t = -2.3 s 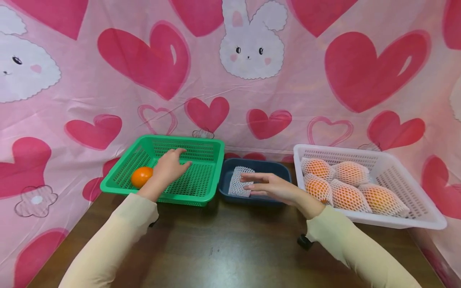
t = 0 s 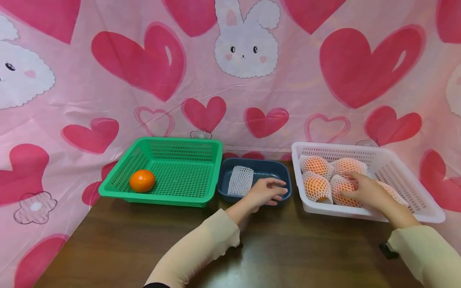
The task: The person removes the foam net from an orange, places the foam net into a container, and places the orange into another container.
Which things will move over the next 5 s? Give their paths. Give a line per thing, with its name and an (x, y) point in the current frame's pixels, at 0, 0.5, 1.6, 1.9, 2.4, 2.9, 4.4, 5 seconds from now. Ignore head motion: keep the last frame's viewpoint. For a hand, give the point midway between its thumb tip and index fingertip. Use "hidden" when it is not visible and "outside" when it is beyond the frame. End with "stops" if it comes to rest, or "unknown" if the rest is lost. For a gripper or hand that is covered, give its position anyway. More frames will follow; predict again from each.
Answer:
orange: (345, 192) (342, 191) (345, 186) (346, 183) (345, 180) (343, 177) (297, 192) (282, 206)
white foam net: (344, 190) (341, 190) (344, 185) (344, 182) (343, 180) (342, 176) (296, 192) (281, 205)
left hand: (288, 189) (302, 189) (304, 192) (305, 191) (304, 191) (304, 192) (284, 198) (270, 209)
right hand: (343, 185) (341, 192) (348, 186) (350, 184) (347, 182) (342, 178) (293, 191) (277, 205)

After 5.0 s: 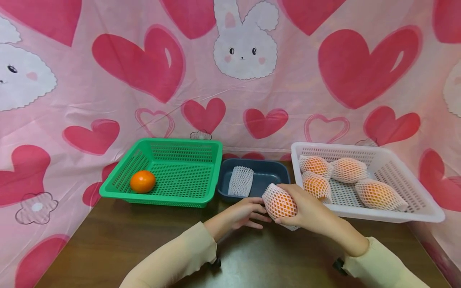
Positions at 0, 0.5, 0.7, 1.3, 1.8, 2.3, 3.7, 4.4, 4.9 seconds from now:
orange: (282, 206) (270, 214) (267, 216) (265, 222) (265, 228) (266, 231) (265, 233) (266, 235) (265, 238)
white foam net: (280, 205) (268, 213) (266, 215) (265, 221) (265, 227) (266, 228) (265, 231) (266, 233) (265, 235)
left hand: (270, 209) (259, 214) (257, 214) (254, 215) (252, 218) (258, 218) (259, 218) (265, 225) (261, 225)
right hand: (277, 205) (266, 213) (264, 215) (261, 220) (262, 217) (265, 219) (270, 221) (267, 224) (267, 225)

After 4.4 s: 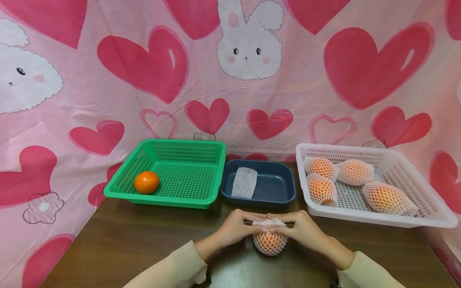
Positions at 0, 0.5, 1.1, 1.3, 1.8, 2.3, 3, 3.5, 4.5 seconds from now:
orange: (269, 238) (269, 241) (264, 241) (262, 241) (262, 240) (263, 237) (263, 238) (262, 236) (254, 236)
white foam net: (269, 236) (269, 238) (264, 237) (263, 238) (263, 238) (264, 235) (262, 236) (262, 231) (257, 230)
left hand: (269, 227) (265, 228) (267, 227) (267, 231) (262, 227) (265, 229) (256, 228) (263, 231) (255, 228)
right hand: (270, 227) (271, 228) (270, 232) (270, 231) (265, 230) (270, 225) (271, 227) (265, 226) (261, 229)

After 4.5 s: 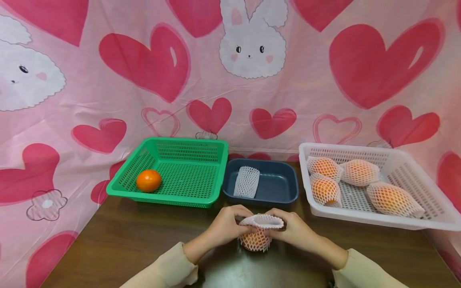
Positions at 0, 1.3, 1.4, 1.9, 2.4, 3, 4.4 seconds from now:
white foam net: (259, 230) (255, 216) (255, 214) (259, 188) (263, 172) (268, 180) (268, 184)
right hand: (263, 229) (263, 209) (263, 207) (268, 182) (274, 169) (282, 168) (273, 181)

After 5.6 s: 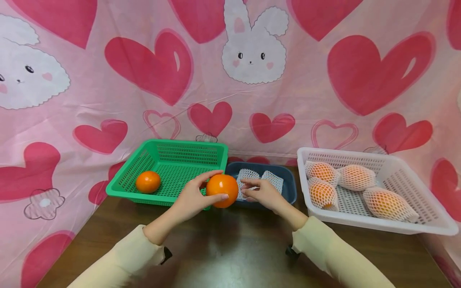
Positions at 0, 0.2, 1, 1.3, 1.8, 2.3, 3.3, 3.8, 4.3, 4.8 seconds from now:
orange: (222, 190) (213, 185) (181, 176) (174, 177) (172, 184) (169, 185) (167, 186) (167, 187) (165, 186) (163, 186)
left hand: (225, 184) (216, 179) (182, 169) (176, 171) (176, 183) (173, 183) (170, 183) (173, 177) (186, 170) (206, 170)
right hand: (241, 187) (233, 192) (216, 193) (217, 192) (217, 192) (217, 192) (218, 193) (222, 190) (230, 187) (252, 183)

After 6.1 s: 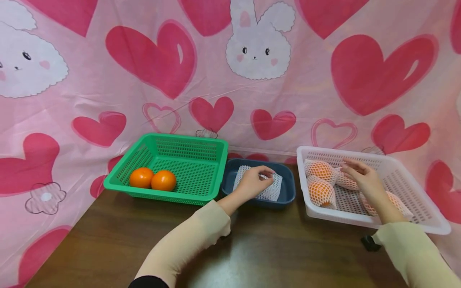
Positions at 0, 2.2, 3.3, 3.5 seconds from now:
orange in white foam net: (385, 206) (380, 201) (370, 194) (364, 192)
left hand: (275, 178) (307, 186) stops
right hand: (346, 164) (381, 201) (369, 195) (363, 193)

